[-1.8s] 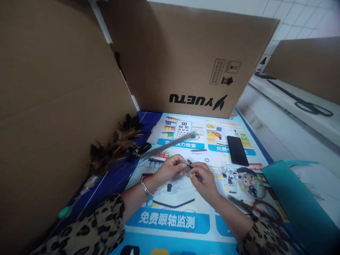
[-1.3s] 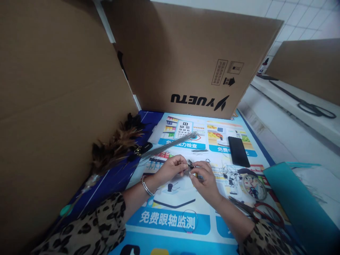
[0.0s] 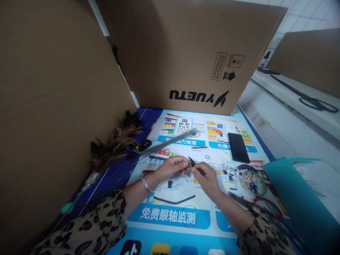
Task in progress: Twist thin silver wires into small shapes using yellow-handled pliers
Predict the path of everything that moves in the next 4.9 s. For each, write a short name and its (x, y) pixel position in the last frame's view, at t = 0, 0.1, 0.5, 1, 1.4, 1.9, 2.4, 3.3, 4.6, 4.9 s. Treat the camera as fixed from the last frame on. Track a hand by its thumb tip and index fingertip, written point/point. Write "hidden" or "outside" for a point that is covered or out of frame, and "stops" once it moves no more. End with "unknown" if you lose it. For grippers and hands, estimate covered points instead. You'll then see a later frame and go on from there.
right hand: (194, 169)/(194, 173) (195, 169)/(195, 173) (195, 169)/(194, 172) (196, 168)/(194, 170) (195, 168)/(195, 167) stops

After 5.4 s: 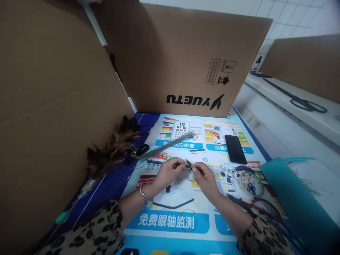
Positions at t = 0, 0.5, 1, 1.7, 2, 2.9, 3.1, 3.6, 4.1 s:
right hand: (195, 169)/(192, 168) (195, 169)/(191, 167) (191, 175)/(191, 169) (194, 170)/(192, 172) stops

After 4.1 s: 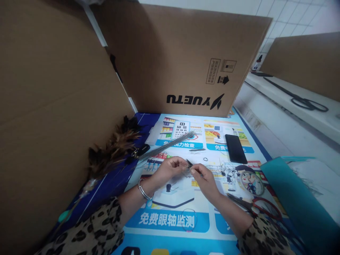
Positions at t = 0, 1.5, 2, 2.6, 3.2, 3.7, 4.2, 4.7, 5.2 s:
small thin silver wire piece: (189, 169) (187, 170) (186, 172) (187, 173) (187, 174) (188, 175) (189, 175) (190, 172) (191, 172)
left hand: (187, 168)/(186, 165) (186, 166)/(184, 173) (185, 166)/(182, 170) (185, 170)/(182, 173) (184, 168)/(184, 171) (185, 172)/(181, 177) (185, 178)/(183, 182) (186, 172)/(184, 177) (190, 174)/(188, 178)

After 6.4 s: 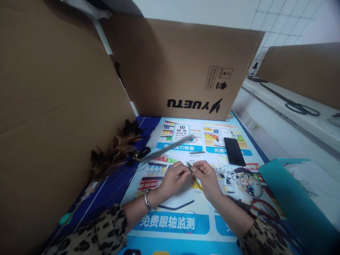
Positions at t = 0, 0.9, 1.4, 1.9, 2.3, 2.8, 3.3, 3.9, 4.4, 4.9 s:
small thin silver wire piece: (191, 170) (191, 167) (188, 168) (188, 169) (187, 168) (186, 166) (188, 170) (186, 169) (184, 166) (186, 170)
left hand: (189, 172)/(189, 176) (186, 169)/(189, 171) (185, 168)/(187, 171) (186, 166)/(187, 170) (189, 168)/(191, 173) (182, 162)/(182, 166) (188, 168)/(186, 170) (185, 166)/(184, 164) (183, 162)/(183, 161) (185, 166)/(185, 166)
right hand: (194, 169)/(195, 166) (196, 167)/(193, 166) (193, 170)/(188, 171) (190, 170)/(188, 170) (189, 171)/(187, 172) (197, 164)/(197, 165) (193, 171)/(189, 168) (188, 176)/(186, 177) stops

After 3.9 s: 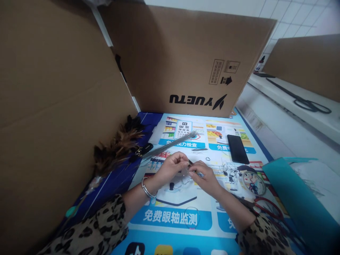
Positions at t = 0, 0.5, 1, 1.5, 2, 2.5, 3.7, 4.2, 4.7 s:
left hand: (189, 163)/(187, 161) (186, 159)/(186, 158) (188, 163)/(188, 163) (188, 162)/(189, 164) (189, 169)/(191, 169) (189, 169)/(189, 170) (189, 167)/(190, 168) (187, 167)/(189, 166) (187, 167)/(188, 163)
right hand: (191, 173)/(189, 174) (191, 172)/(190, 173) (192, 171)/(190, 175) (196, 165)/(193, 169) (198, 164)/(193, 167) (199, 163)/(196, 164) (201, 164)/(199, 161) (202, 164)/(200, 163) (201, 164)/(199, 164)

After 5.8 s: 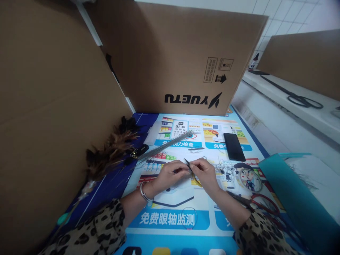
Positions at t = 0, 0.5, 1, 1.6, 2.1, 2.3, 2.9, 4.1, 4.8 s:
small thin silver wire piece: (190, 171) (189, 169) (184, 162) (182, 162) stops
left hand: (188, 172)/(189, 172) (187, 171)/(188, 172) (182, 162)/(182, 164) (180, 160)/(180, 162) (181, 159)/(180, 163) (181, 159)/(180, 163) (180, 158)/(181, 162) (181, 162)/(180, 163) (180, 158)/(179, 161)

